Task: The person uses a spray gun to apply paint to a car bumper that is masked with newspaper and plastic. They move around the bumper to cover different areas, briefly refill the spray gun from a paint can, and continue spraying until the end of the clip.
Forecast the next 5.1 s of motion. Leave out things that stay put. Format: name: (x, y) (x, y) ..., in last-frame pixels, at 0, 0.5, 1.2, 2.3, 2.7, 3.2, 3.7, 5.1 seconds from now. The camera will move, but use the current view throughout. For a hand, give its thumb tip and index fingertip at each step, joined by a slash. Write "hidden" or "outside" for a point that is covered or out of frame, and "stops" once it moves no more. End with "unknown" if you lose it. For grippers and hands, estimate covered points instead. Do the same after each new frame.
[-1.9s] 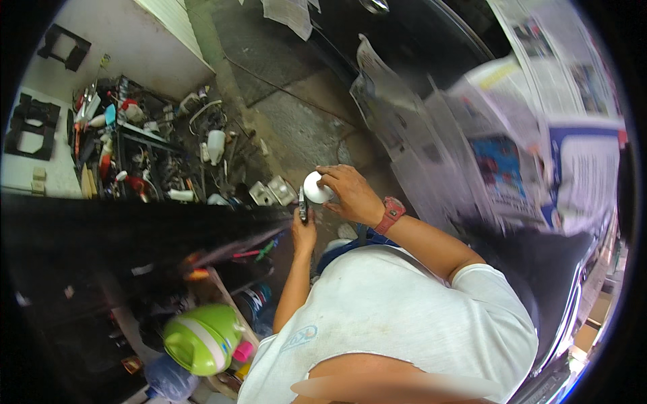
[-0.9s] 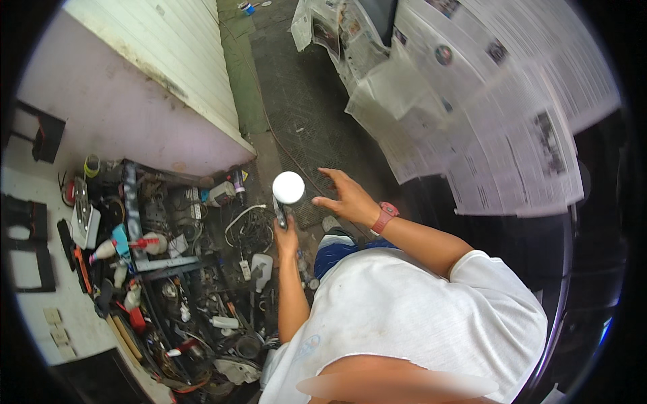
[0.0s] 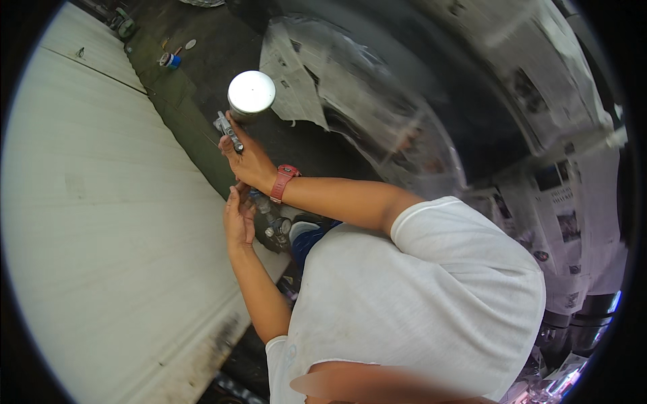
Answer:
silver spray gun with paint cup: (235, 127) (184, 70) (177, 19) (188, 13) (196, 41) (207, 70) (219, 68) (250, 59)
red air hose: hidden hidden hidden (168, 64) (176, 94) (179, 68) (186, 77) (218, 67)
left hand: (229, 186)/(244, 178) (184, 115)/(191, 111) (167, 50)/(174, 49) (156, 66)/(153, 68) (146, 82)/(145, 83) (164, 46)/(159, 49) (181, 57)/(179, 56) (214, 53)/(213, 51)
right hand: (221, 138)/(231, 114) (173, 71)/(187, 67) (170, 18)/(179, 18) (183, 12)/(196, 13) (189, 40)/(207, 41) (203, 67)/(213, 70) (213, 65)/(225, 67) (246, 60)/(254, 59)

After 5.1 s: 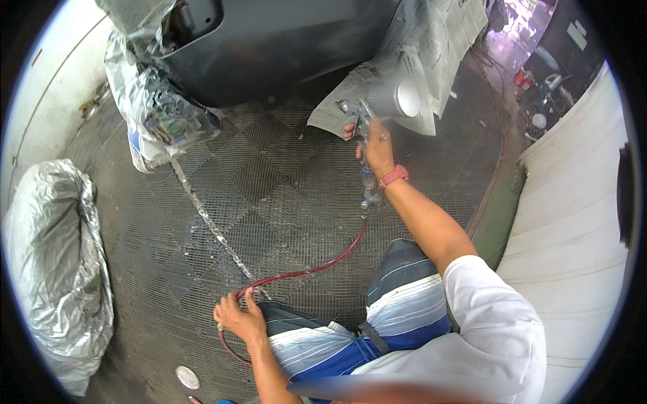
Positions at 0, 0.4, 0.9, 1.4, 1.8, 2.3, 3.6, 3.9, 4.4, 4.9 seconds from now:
silver spray gun with paint cup: (366, 115) (364, 116) (358, 116) (385, 101) (292, 150) (356, 117) (320, 135) (401, 85) (442, 52) (376, 89)
red air hose: (303, 273) (304, 274) (295, 276) (272, 254) (244, 286) (289, 276) (305, 309) (331, 289) (317, 268) (295, 320)
left hand: (250, 290)/(241, 295) (252, 290)/(242, 295) (252, 289)/(242, 293) (238, 299)/(230, 305) (208, 320)/(206, 327) (244, 290)/(238, 294) (236, 309)/(230, 311) (261, 296)/(255, 298) (233, 305)/(230, 306) (200, 329)/(200, 329)
right hand: (375, 116)/(353, 119) (373, 119)/(354, 112) (369, 115)/(345, 121) (393, 95)/(375, 96) (297, 157)/(278, 155) (365, 120)/(343, 131) (336, 123)/(307, 131) (412, 79)/(392, 97) (450, 43)/(429, 55) (390, 84)/(361, 109)

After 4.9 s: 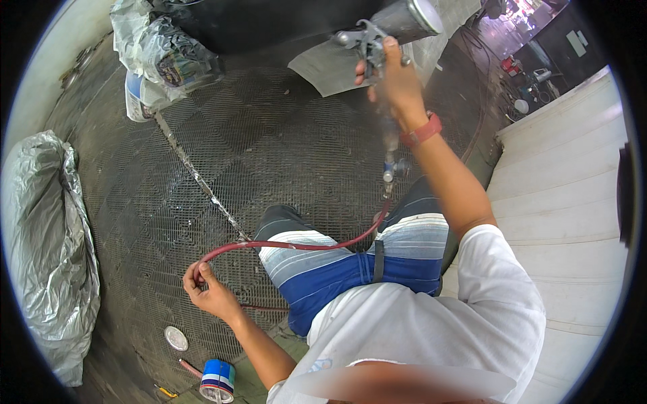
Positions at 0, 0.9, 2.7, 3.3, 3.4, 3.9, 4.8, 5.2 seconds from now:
silver spray gun with paint cup: (376, 41) (413, 26) (414, 9) outside outside outside outside outside
red air hose: (293, 246) (326, 224) (339, 216) (360, 202) (367, 221) (360, 334) (436, 261) (449, 225)
left hand: (201, 262)/(200, 264) (240, 240)/(234, 243) (248, 233)/(241, 234) (283, 263)/(278, 274) (286, 290)/(283, 302) outside (385, 355)/(372, 368) (405, 325)/(390, 342)
right hand: (388, 38)/(361, 55) (425, 23)/(404, 36) (423, 3)/(401, 19) outside/(433, 6) outside/(425, 9) outside outside outside

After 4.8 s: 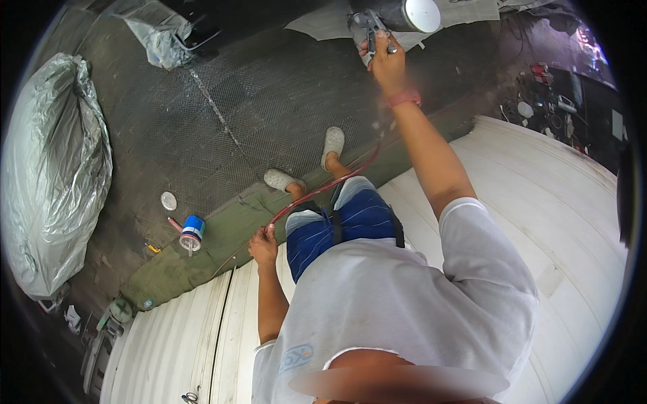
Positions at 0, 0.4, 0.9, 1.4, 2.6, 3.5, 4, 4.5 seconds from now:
silver spray gun with paint cup: (376, 23) (438, 13) (369, 25) (278, 63) (460, 16) (281, 58) (393, 16) (466, 8)
red air hose: (321, 189) (337, 172) (314, 191) (302, 211) (332, 159) (312, 203) (335, 189) (363, 170)
left hand: (272, 226)/(268, 232) (283, 214)/(277, 220) (267, 236)/(264, 244) (267, 248)/(264, 254) (282, 215)/(275, 220) (270, 245)/(266, 249) (281, 229)/(273, 232) (300, 208)/(290, 212)
right hand: (376, 31)/(365, 33) (438, 11)/(423, 15) (369, 33)/(357, 31) (282, 71)/(272, 53) (463, 11)/(445, 12) (282, 69)/(272, 47) (397, 22)/(379, 25) (473, 12)/(452, 14)

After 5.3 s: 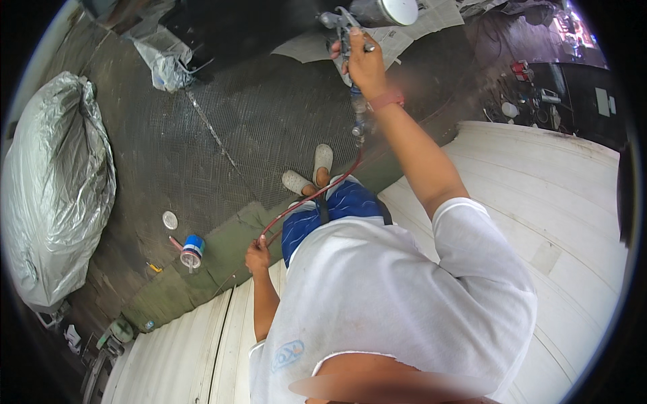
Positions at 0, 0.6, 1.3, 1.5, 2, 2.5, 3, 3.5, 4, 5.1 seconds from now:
silver spray gun with paint cup: (348, 24) (255, 57) (417, 8) (439, 5) (475, 2) (386, 5) (279, 42) outside outside outside
red air hose: (315, 195) (306, 207) (356, 173) (367, 165) (371, 142) (338, 182) (320, 199) (349, 180) (388, 154) (338, 178)
left hand: (263, 236)/(258, 242) (262, 247)/(258, 253) (296, 206)/(287, 212) (305, 196)/(295, 199) (303, 190)/(293, 194) (283, 217)/(274, 222) (277, 239)/(271, 245) (293, 214)/(283, 217) (324, 185)/(312, 189) (284, 215)/(275, 220)
right hand: (353, 29)/(338, 37) (265, 58)/(253, 64) (426, 12)/(406, 21) (449, 9)/(429, 15) outside (394, 9)/(374, 15) (288, 43)/(267, 40) outside/(390, 9) outside outside

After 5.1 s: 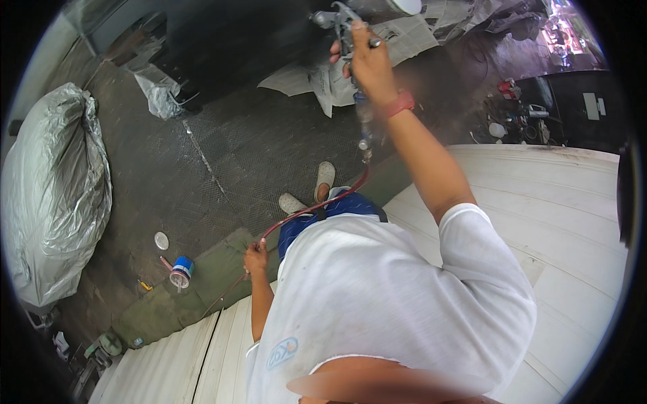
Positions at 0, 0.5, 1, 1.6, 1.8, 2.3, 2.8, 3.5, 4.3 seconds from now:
silver spray gun with paint cup: (347, 20) (215, 74) (369, 8) (469, 6) (484, 6) (504, 10) (505, 15) (498, 17) (505, 11)
red air hose: (315, 206) (295, 219) (332, 198) (403, 154) (417, 140) (454, 118) (468, 98) (470, 104) (468, 115)
left hand: (263, 240)/(256, 244) (257, 257)/(252, 263) (277, 231)/(267, 234) (352, 167)/(339, 170) (376, 147)/(364, 148) (408, 117)/(401, 117) (440, 106)/(431, 112) (449, 106)/(442, 113) (443, 114)/(435, 121)
right hand: (354, 23)/(336, 30) (219, 73)/(208, 76) (374, 4)/(358, 18) (474, 4)/(460, 10) (489, 4)/(476, 7) (508, 7)/(498, 10) (509, 13)/(502, 13) (502, 14)/(493, 17) (511, 11)/(499, 9)

